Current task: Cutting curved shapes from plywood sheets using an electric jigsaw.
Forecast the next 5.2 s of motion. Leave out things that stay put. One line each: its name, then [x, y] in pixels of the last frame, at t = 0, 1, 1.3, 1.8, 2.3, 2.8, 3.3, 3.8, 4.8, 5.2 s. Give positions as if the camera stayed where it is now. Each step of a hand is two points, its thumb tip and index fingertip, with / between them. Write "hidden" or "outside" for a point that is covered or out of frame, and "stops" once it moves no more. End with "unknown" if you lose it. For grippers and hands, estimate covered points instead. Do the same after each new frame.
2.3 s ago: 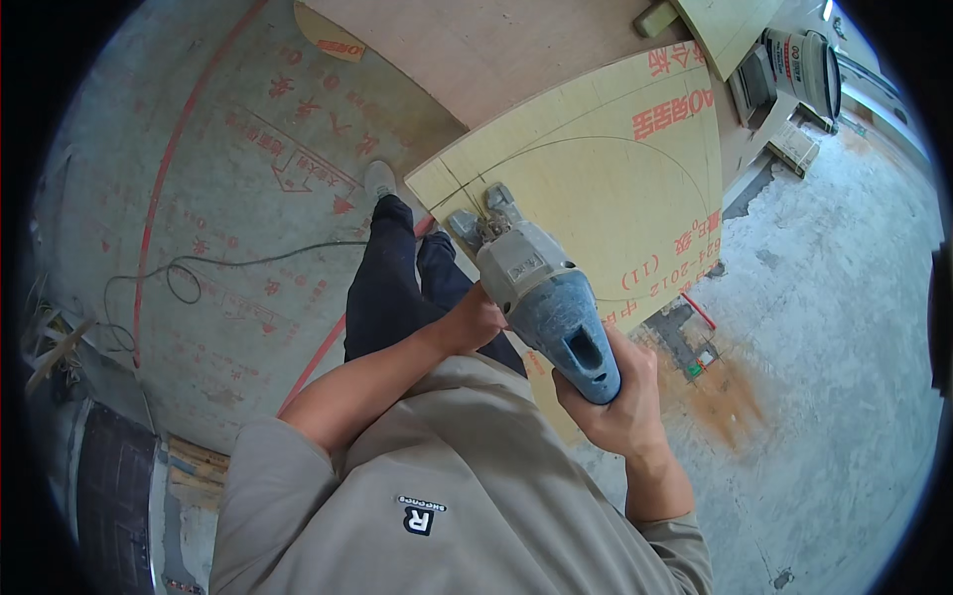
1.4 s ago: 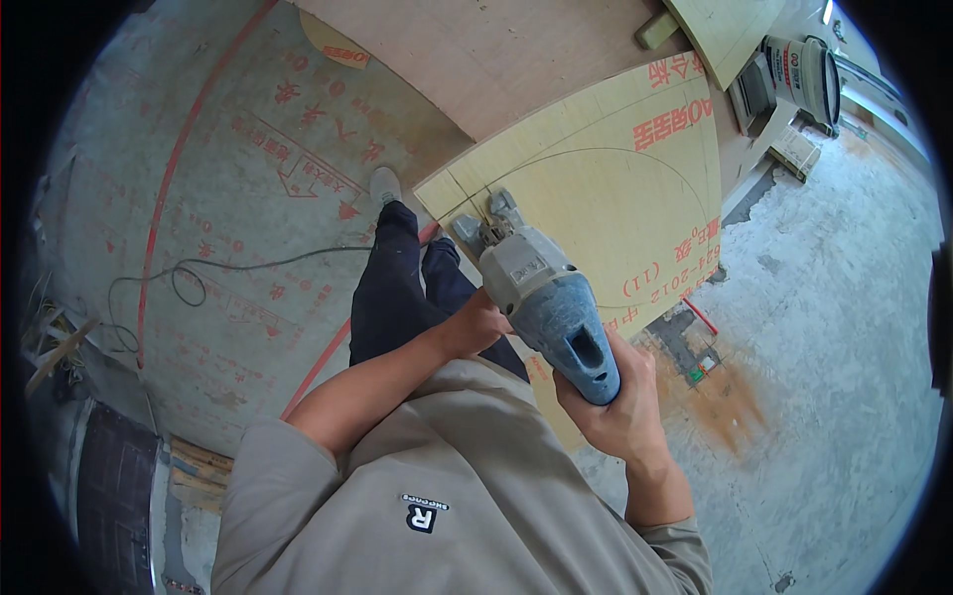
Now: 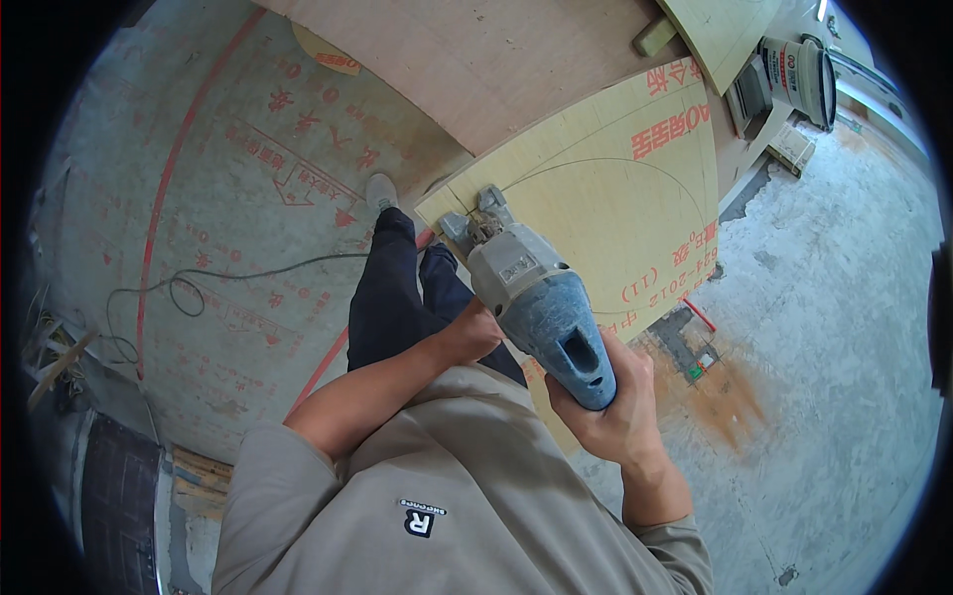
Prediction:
blue and silver electric jigsaw: [536, 297] [530, 291] [557, 341] [641, 417] [560, 371] [493, 332] [442, 302] [427, 262] [413, 258] [407, 262]
L-shaped plywood piece with concave curve: [545, 403] [544, 406] [552, 409] [458, 302] [342, 305] [184, 287] [85, 285] hidden hidden hidden
left hand: [527, 322]/[539, 298] [532, 328]/[542, 303] [512, 324]/[521, 295] [427, 299]/[431, 266] [315, 295]/[326, 267] [179, 280]/[178, 262] [51, 299]/[48, 295] unknown
right hand: [557, 381]/[562, 351] [553, 380]/[557, 345] [582, 418]/[583, 383] [650, 458]/[644, 434] [597, 319]/[581, 317] [525, 333]/[520, 326] [436, 310]/[440, 319] [418, 273]/[427, 283] [406, 251]/[415, 265] [400, 251]/[409, 263]

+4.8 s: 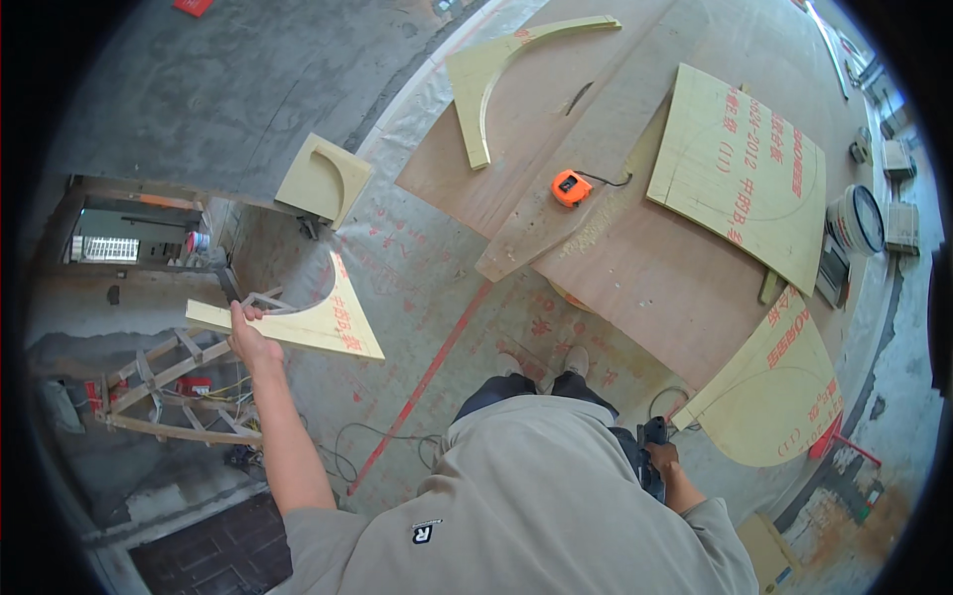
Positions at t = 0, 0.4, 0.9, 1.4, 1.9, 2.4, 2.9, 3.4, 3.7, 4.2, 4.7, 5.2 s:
blue and silver electric jigsaw: [649, 451] [644, 454] [643, 451] [644, 448] [641, 447] [640, 446] [636, 442] [646, 427] [651, 422] [646, 432] [629, 452] [612, 472]
L-shaped plywood piece with concave curve: [332, 326] [337, 325] [340, 328] [342, 336] [346, 334] [374, 351] [370, 349] [315, 380] [308, 396] [258, 316] [425, 54] [533, 78]
left hand: [233, 300]/[241, 312] [265, 289]/[265, 292] [273, 290]/[269, 293] [277, 298]/[273, 301] [281, 290]/[281, 296] [309, 298]/[306, 302] [300, 303]/[295, 303] [295, 286]/[292, 290] [268, 294]/[271, 295] [223, 214]/[218, 221] [294, 79]/[304, 73] [446, 102]/[454, 99]
right hand: [646, 446]/[650, 456] [641, 446]/[645, 455] [640, 446]/[644, 454] [640, 443]/[645, 451] [637, 444]/[642, 450] [635, 443]/[642, 446] [630, 437]/[639, 440] [640, 431]/[642, 437] [643, 429]/[645, 434] [639, 437]/[643, 442] [618, 443]/[616, 451] [570, 484]/[576, 489]

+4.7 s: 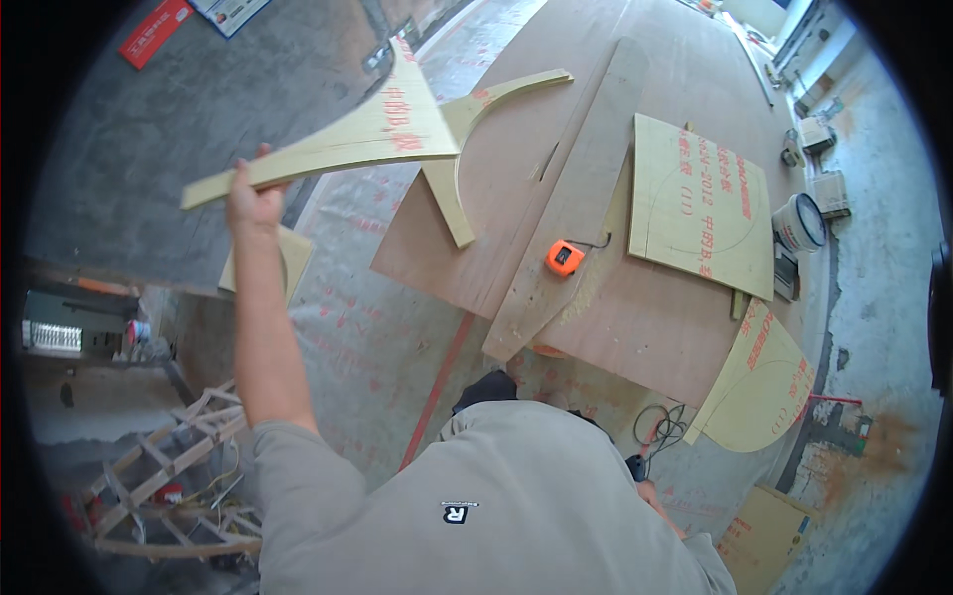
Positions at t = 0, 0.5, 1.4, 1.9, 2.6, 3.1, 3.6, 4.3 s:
blue and silver electric jigsaw: [636, 469] [628, 491] [612, 532] [628, 556] [654, 552] [731, 526] [753, 517] [741, 501]
L-shaped plywood piece with concave curve: [389, 126] [483, 139] stops
plywood sheet with rounded edge: [756, 385] [756, 385] [756, 385] [764, 386] [679, 402] [721, 376] [727, 385] [723, 390]
left hand: [239, 162]/[248, 154] [393, 173]/[399, 169] [634, 402]/[632, 400] [716, 420]/[710, 420] [604, 466]/[602, 461] [696, 456]/[697, 456] [691, 354]/[688, 327] [693, 334]/[689, 307]
right hand: [624, 465]/[624, 472] [592, 514]/[598, 516] [608, 530]/[603, 538] [626, 552]/[622, 557] [651, 553]/[645, 561] [727, 534]/[728, 535] [752, 548]/[755, 533] [745, 531]/[749, 522]

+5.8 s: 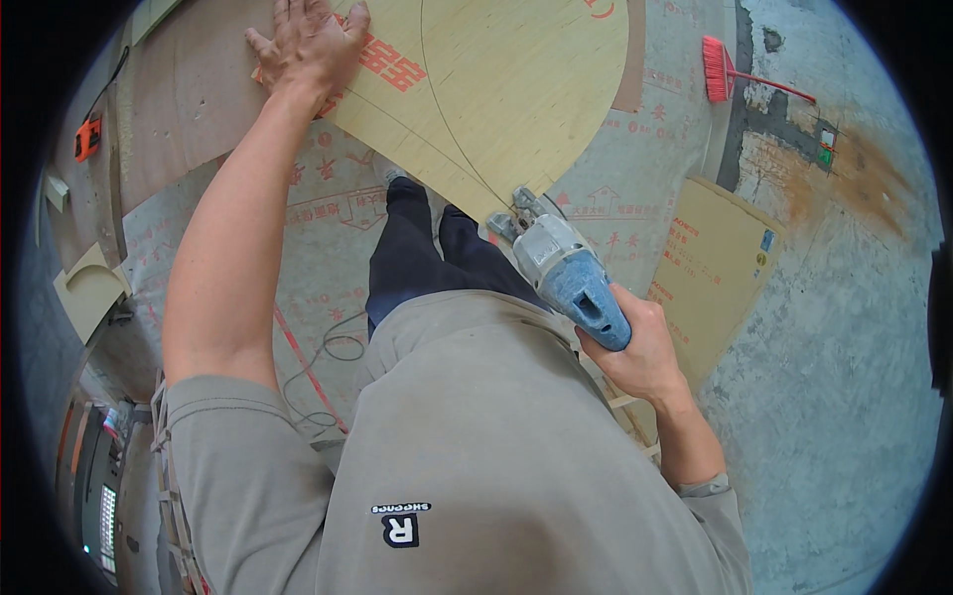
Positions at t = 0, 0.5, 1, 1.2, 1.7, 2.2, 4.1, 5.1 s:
plywood sheet with rounded edge: [484, 71] [486, 77] [485, 76] [486, 76] [489, 77] [488, 76] [486, 85] [493, 91]
left hand: [356, 12]/outside [354, 12]/outside [358, 12]/outside [357, 12]/outside [359, 8]/outside [360, 10]/outside outside outside

